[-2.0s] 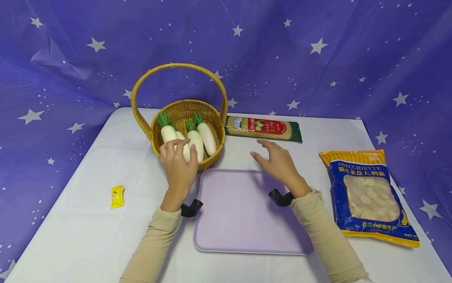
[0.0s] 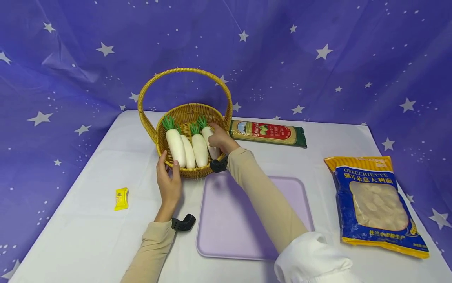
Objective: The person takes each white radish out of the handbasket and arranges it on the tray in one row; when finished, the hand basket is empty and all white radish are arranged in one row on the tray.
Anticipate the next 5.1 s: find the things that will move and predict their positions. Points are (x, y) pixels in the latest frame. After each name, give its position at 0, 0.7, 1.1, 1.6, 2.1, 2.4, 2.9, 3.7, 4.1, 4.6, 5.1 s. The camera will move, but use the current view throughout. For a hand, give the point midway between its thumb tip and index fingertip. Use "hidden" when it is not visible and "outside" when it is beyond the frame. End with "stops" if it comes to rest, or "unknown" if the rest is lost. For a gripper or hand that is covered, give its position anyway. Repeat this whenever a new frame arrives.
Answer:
white radish with green top: (210, 140) (208, 139) (206, 137) (206, 138) (219, 194) (214, 218) (208, 218) stops
right hand: (209, 133) (203, 136) (203, 133) (206, 138) (219, 201) (210, 227) (202, 226) (205, 224) (220, 192) (211, 128) (204, 126)

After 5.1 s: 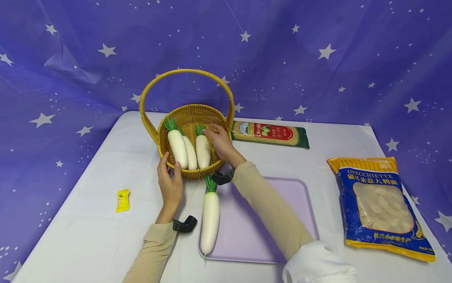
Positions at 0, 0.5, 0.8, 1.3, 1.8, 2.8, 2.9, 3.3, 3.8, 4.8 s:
white radish with green top: (203, 151) (203, 150) (201, 150) (202, 145) (204, 137) (246, 216) (247, 217) (245, 220) (244, 220) (240, 220)
right hand: (205, 126) (205, 139) (199, 140) (195, 138) (202, 128) (239, 210) (240, 212) (241, 214) (238, 213) (232, 213)

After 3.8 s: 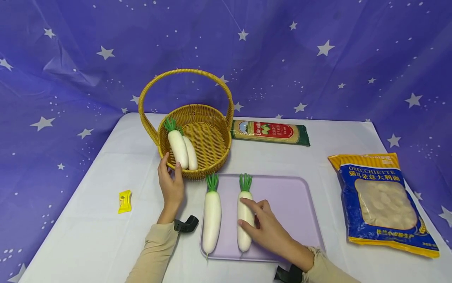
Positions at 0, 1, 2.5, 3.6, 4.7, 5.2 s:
white radish with green top: (178, 149) (178, 149) (178, 149) (177, 146) (180, 144) (220, 159)
right hand: (239, 212) (233, 212) (216, 138) (176, 140) (180, 138) (222, 155)

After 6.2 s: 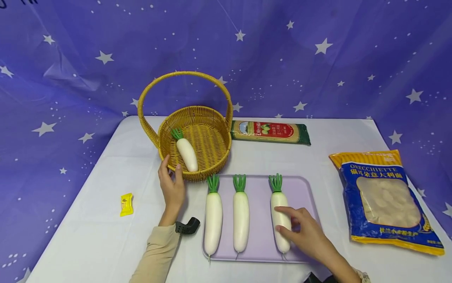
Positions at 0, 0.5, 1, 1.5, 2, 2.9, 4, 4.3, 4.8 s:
white radish with green top: (186, 153) (186, 153) (186, 153) (186, 153) (186, 153) (186, 153) (186, 151) (184, 147) (187, 139)
right hand: (275, 221) (267, 220) (267, 217) (268, 214) (271, 190) (189, 128) (181, 145) (178, 143) (185, 134)

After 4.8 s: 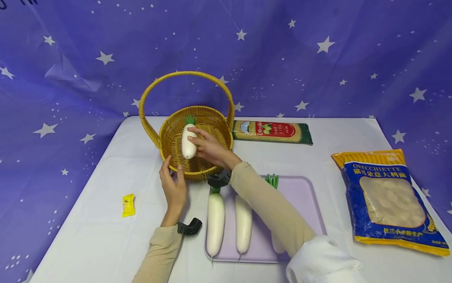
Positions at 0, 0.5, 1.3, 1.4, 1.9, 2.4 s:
white radish with green top: (189, 141) (240, 169) (322, 224) (322, 225) (317, 226) (317, 225)
right hand: (186, 134) (237, 167) (315, 222) (313, 224) (305, 224) (304, 224)

